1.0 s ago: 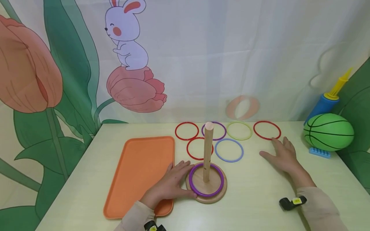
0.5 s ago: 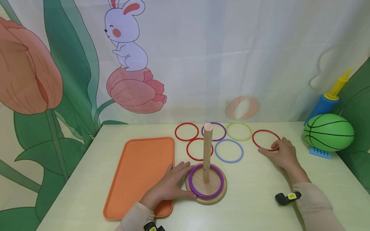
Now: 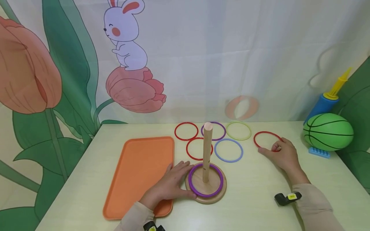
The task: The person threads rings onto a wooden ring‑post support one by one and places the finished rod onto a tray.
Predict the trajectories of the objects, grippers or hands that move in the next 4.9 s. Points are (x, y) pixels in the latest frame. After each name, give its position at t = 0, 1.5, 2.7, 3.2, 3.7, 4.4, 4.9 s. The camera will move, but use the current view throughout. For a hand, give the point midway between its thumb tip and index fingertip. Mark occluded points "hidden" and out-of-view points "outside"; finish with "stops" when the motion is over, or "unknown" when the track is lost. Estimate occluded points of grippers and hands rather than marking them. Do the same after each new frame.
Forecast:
red plastic ring: (268, 141) (268, 133) (262, 128) (258, 126) stops
right hand: (260, 147) (262, 140) (259, 134) (257, 132) (257, 133) (257, 134) (258, 137)

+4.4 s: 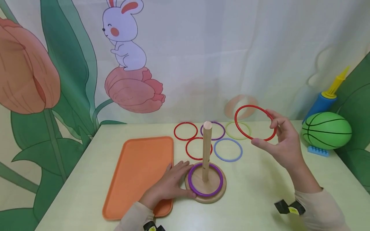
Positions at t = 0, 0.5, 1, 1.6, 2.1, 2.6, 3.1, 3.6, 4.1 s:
red plastic ring: (256, 123) (255, 125) (251, 125) (244, 121) (234, 118) (221, 127) (215, 137) (214, 143) (217, 146)
right hand: (256, 133) (257, 136) (255, 138) (250, 135) (242, 134) (232, 141) (226, 149) (226, 154) (227, 158)

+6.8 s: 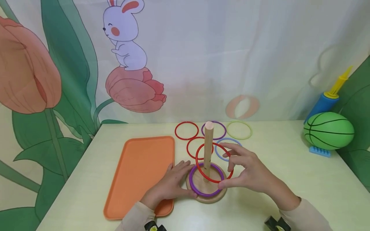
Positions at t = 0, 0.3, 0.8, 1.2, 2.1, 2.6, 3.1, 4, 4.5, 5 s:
red plastic ring: (214, 162) (211, 167) (207, 174) (206, 178) (206, 179) (208, 177) (209, 175) (209, 179) stops
right hand: (223, 175) (221, 179) (215, 185) (214, 187) (214, 188) (213, 186) (213, 183) (213, 185) (210, 183) (213, 187)

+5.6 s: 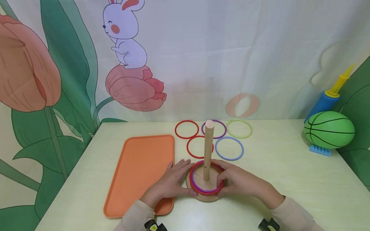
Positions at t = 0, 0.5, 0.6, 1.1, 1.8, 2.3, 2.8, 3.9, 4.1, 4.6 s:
light blue plastic ring: (230, 148) (230, 148) (230, 148) (230, 148) (232, 151) (239, 158) (237, 151) (246, 129) (248, 128) (251, 126)
right hand: (216, 187) (215, 186) (215, 185) (219, 171) (235, 162) (239, 165) (238, 159) (250, 143) (253, 144) (255, 141)

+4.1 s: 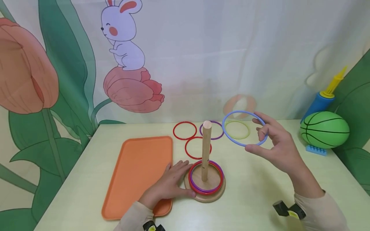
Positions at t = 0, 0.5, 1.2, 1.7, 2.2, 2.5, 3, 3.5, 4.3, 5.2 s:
light blue plastic ring: (245, 128) (248, 126) (224, 126) (216, 138) (212, 154) (211, 158) (210, 165) (207, 172) stops
right hand: (250, 144) (252, 141) (232, 144) (224, 155) (222, 167) (221, 171) (220, 178) (216, 184) (214, 186) (210, 169)

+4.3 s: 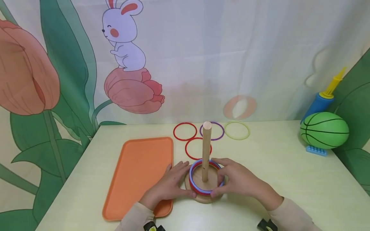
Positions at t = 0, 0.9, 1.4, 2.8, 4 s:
yellow-green plastic ring: (237, 130) (237, 130) (237, 130) (243, 137) (243, 139)
right hand: (214, 186) (211, 169) (226, 149) (238, 145) (238, 147)

